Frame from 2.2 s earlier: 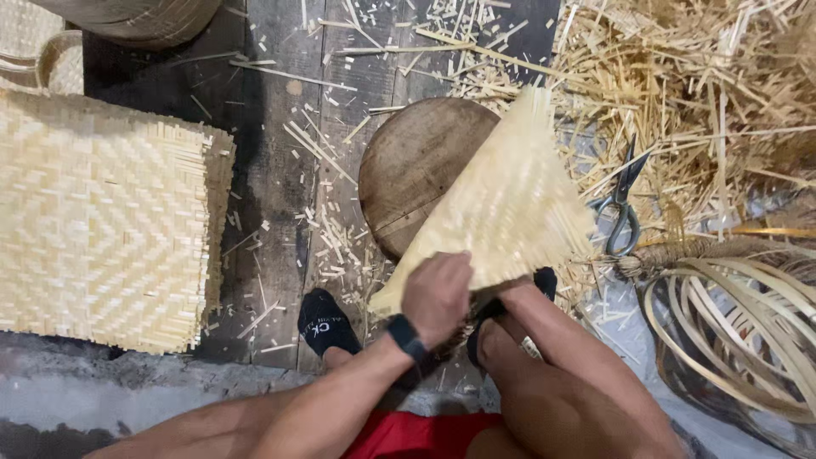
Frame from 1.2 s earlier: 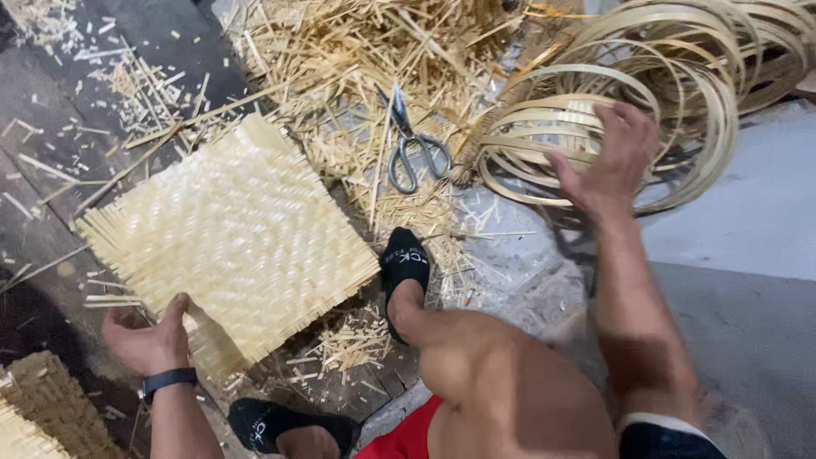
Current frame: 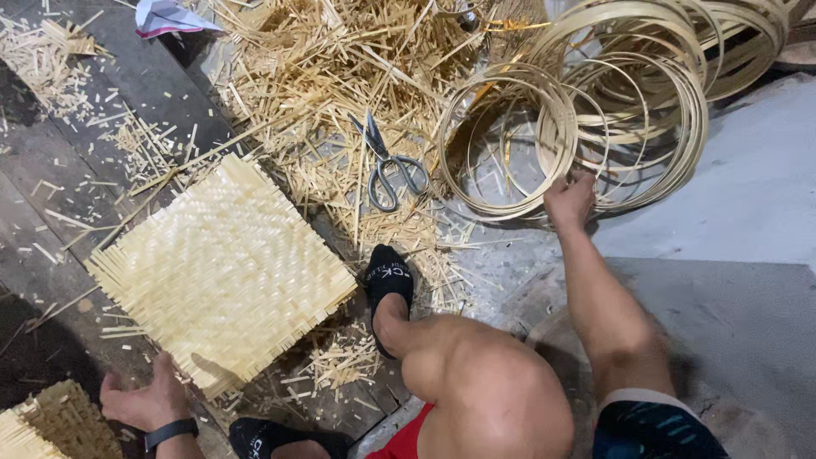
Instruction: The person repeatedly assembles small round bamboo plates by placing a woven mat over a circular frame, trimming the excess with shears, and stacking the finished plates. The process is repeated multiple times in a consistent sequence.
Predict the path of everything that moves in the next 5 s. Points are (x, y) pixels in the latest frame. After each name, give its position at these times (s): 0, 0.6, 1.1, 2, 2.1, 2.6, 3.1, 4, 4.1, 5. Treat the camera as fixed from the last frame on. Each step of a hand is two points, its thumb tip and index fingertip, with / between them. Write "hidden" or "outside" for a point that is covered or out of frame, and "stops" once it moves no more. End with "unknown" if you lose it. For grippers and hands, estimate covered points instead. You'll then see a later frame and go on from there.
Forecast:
woven bamboo mat: (222, 274) (222, 274) (222, 274) (222, 274) (222, 274) (222, 274) (222, 274) (222, 274) (222, 274) (186, 273)
thin bamboo hoop: hidden (460, 140) (300, 402) (1, 375) outside (119, 394) (192, 283) (205, 287) (205, 285) (175, 283)
left hand: (165, 356)/(112, 377) (138, 304)/(96, 305) (97, 386)/(175, 397) outside outside outside (118, 334)/(93, 327) (151, 343)/(135, 333) (151, 341)/(141, 334) (113, 258)/(95, 245)
right hand: (562, 175)/(577, 170) (519, 94)/(519, 91) (164, 410)/(190, 343) (77, 254)/(109, 224) (138, 252)/(135, 246) (186, 258)/(194, 274) (256, 231)/(256, 219) (269, 247)/(269, 239) (268, 247)/(268, 239) (194, 333)/(186, 283)

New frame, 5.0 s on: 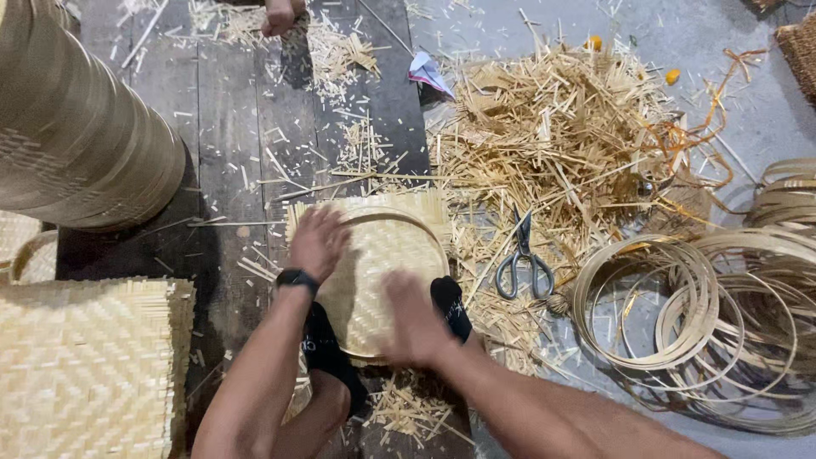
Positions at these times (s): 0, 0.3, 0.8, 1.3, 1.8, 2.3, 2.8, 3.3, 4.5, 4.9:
woven bamboo mat: (372, 274) (382, 264) (367, 287) (358, 295) (357, 296) (356, 295) (356, 293) (353, 291) (356, 321) (381, 355)
thin bamboo hoop: (380, 283) (381, 261) (370, 273) (362, 285) (363, 286) (363, 285) (365, 284) (359, 290) (374, 338) (394, 372)
left hand: (347, 234)/(338, 215) (362, 193)/(361, 191) (359, 197)/(357, 202) (354, 206)/(350, 214) (316, 219)/(309, 228) (336, 208)/(331, 210) (329, 211)/(315, 210) (293, 234)/(282, 252) (221, 355)/(253, 332) (302, 360)/(286, 349)
right hand: (378, 338)/(389, 288) (356, 343)/(348, 299) (382, 204)/(380, 199) (407, 216)/(408, 227) (410, 220)/(407, 243) (410, 218)/(410, 234) (412, 216)/(408, 241) (413, 231)/(415, 239) (531, 314)/(480, 316) (483, 338)/(480, 334)

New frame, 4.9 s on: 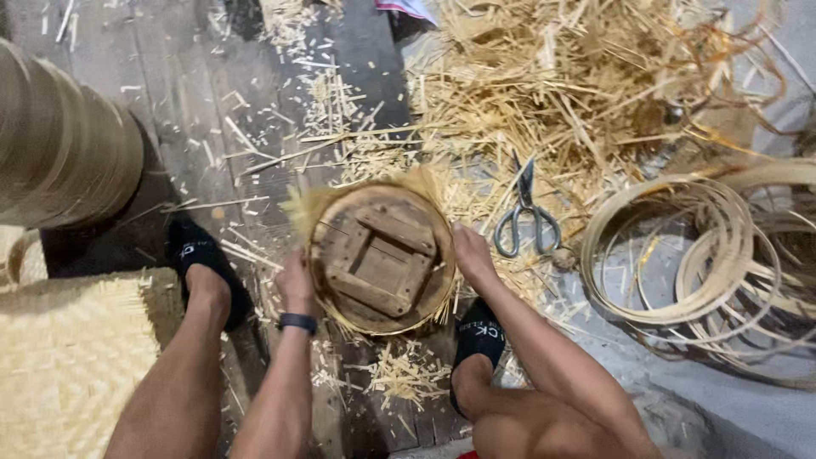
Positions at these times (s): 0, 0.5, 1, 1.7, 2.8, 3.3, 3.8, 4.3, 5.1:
woven bamboo mat: (379, 255) (374, 258) (380, 264) (386, 258) (384, 272) (380, 270) (377, 271) (376, 278) (366, 280)
thin bamboo hoop: (381, 258) (374, 260) (380, 266) (386, 258) (384, 268) (380, 266) (377, 271) (376, 278) (369, 280)
round wooden mold: (381, 258) (375, 260) (381, 266) (386, 258) (384, 268) (380, 266) (377, 271) (376, 278) (369, 280)
metal shears: (525, 208) (525, 208) (513, 207) (491, 255) (477, 231) (465, 230) (457, 231) (432, 218) (454, 237)
left hand: (301, 251)/(290, 246) (352, 278)/(330, 244) (406, 249)/(351, 233) (427, 285)/(412, 231) (396, 319)/(420, 269) (424, 285)/(381, 250) (416, 311)/(391, 259) (397, 326)/(392, 268) (415, 299)/(377, 244)
right hand: (456, 222)/(457, 223) (391, 253)/(378, 216) (495, 228)/(525, 213) (489, 266)/(501, 252) (484, 236)/(495, 229) (473, 242)/(493, 225) (467, 236)/(478, 221) (448, 230)/(460, 211) (466, 247)/(477, 232)

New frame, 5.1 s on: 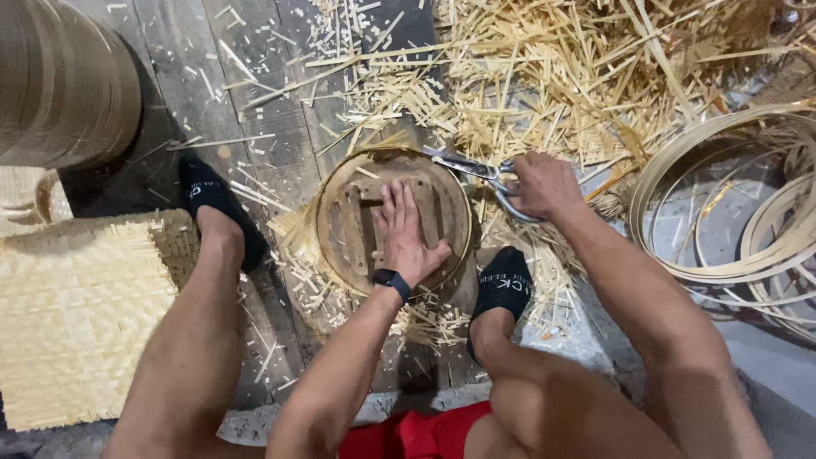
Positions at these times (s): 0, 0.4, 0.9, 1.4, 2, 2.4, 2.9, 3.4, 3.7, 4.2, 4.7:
metal shears: (491, 176) (492, 174) (489, 173) (486, 168) (457, 159) (453, 157) (453, 158) (452, 160) (467, 143) (552, 226) (624, 48)
left hand: (444, 244)/(403, 184) (432, 266)/(419, 195) (435, 243)/(399, 201) (450, 237)/(408, 196) (440, 260)/(416, 207) (423, 278)/(419, 223) (405, 293)/(418, 238) (392, 294)/(410, 251) (393, 294)/(410, 253) (395, 292)/(412, 255) (404, 283)/(403, 255)
right hand: (503, 188)/(518, 171) (502, 185)/(519, 179) (503, 185)/(522, 173) (492, 185)/(531, 183) (474, 170)/(498, 161) (475, 175)/(501, 157) (472, 177)/(493, 150) (480, 176)/(488, 152) (484, 159)/(500, 155) (542, 239)/(546, 234) (604, 74)/(617, 88)

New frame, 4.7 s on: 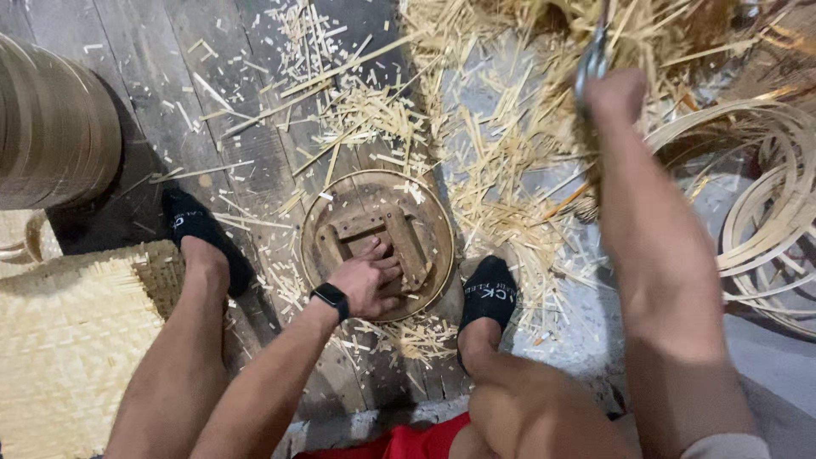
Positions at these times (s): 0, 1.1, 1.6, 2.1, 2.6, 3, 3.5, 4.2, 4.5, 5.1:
woven bamboo mat: (377, 246) (376, 248) (386, 239) (387, 214) (379, 206) (334, 188) (288, 162) (346, 195) (355, 184) hidden
thin bamboo hoop: (377, 246) (376, 248) (386, 239) (387, 214) (379, 206) (338, 186) (288, 162) (346, 195) (355, 184) hidden
round wooden mold: (377, 246) (377, 251) (388, 239) (390, 214) (381, 207) (366, 187) (453, 233) hidden hidden (367, 178)
metal shears: (594, 54) (517, 131) stops
left hand: (397, 297)/(395, 269) (324, 172)/(324, 192) (318, 208)/(313, 212) (327, 256)/(337, 266) (354, 278)/(351, 284) (317, 238)/(298, 242) (201, 198)/(214, 181) (375, 203)/(353, 183) (431, 253)/(428, 216) outside
right hand: (577, 79)/(592, 91) (488, 201)/(487, 203) (459, 243)/(464, 236) (463, 219)/(465, 211) (453, 229)/(459, 226) (364, 212)/(367, 175) (504, 201)/(458, 199) (451, 259)/(456, 261) (458, 251)/(464, 257) (457, 231)/(461, 235)

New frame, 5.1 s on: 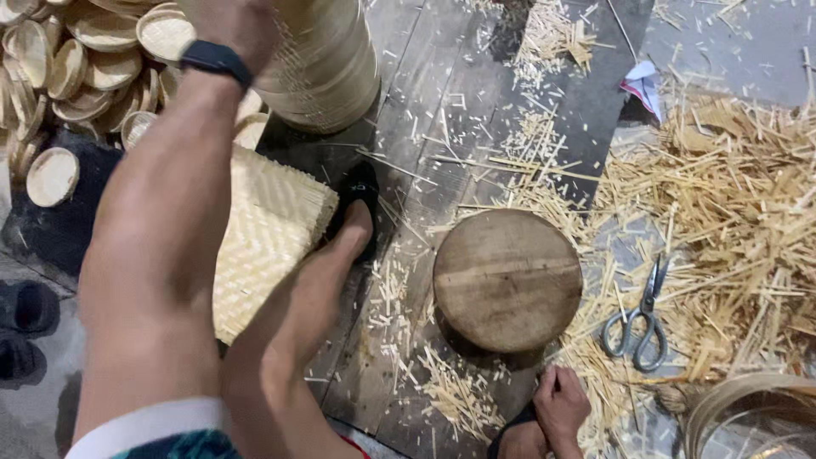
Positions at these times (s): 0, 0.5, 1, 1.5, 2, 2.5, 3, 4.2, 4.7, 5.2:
woven bamboo mat: (255, 236) (255, 236) (255, 236) (255, 236) (203, 227) (188, 248) (213, 232) (507, 285) (523, 286) (491, 293)
left hand: (281, 2)/(282, 16) outside outside (241, 24)/outside (258, 258)/(254, 242) (205, 269)/(198, 270) (262, 266)/(275, 227) (427, 272)/(420, 269) (453, 306)/(451, 298) (421, 289)/(405, 250)
right hand: (550, 367)/(549, 373) (542, 363)/(544, 367) (542, 362)/(545, 365) (543, 362)/(545, 365) (548, 362)/(548, 368) (552, 362)/(551, 364) (555, 367)/(554, 364) (489, 331)/(504, 294) (489, 334)/(502, 299) (470, 338)/(482, 305)

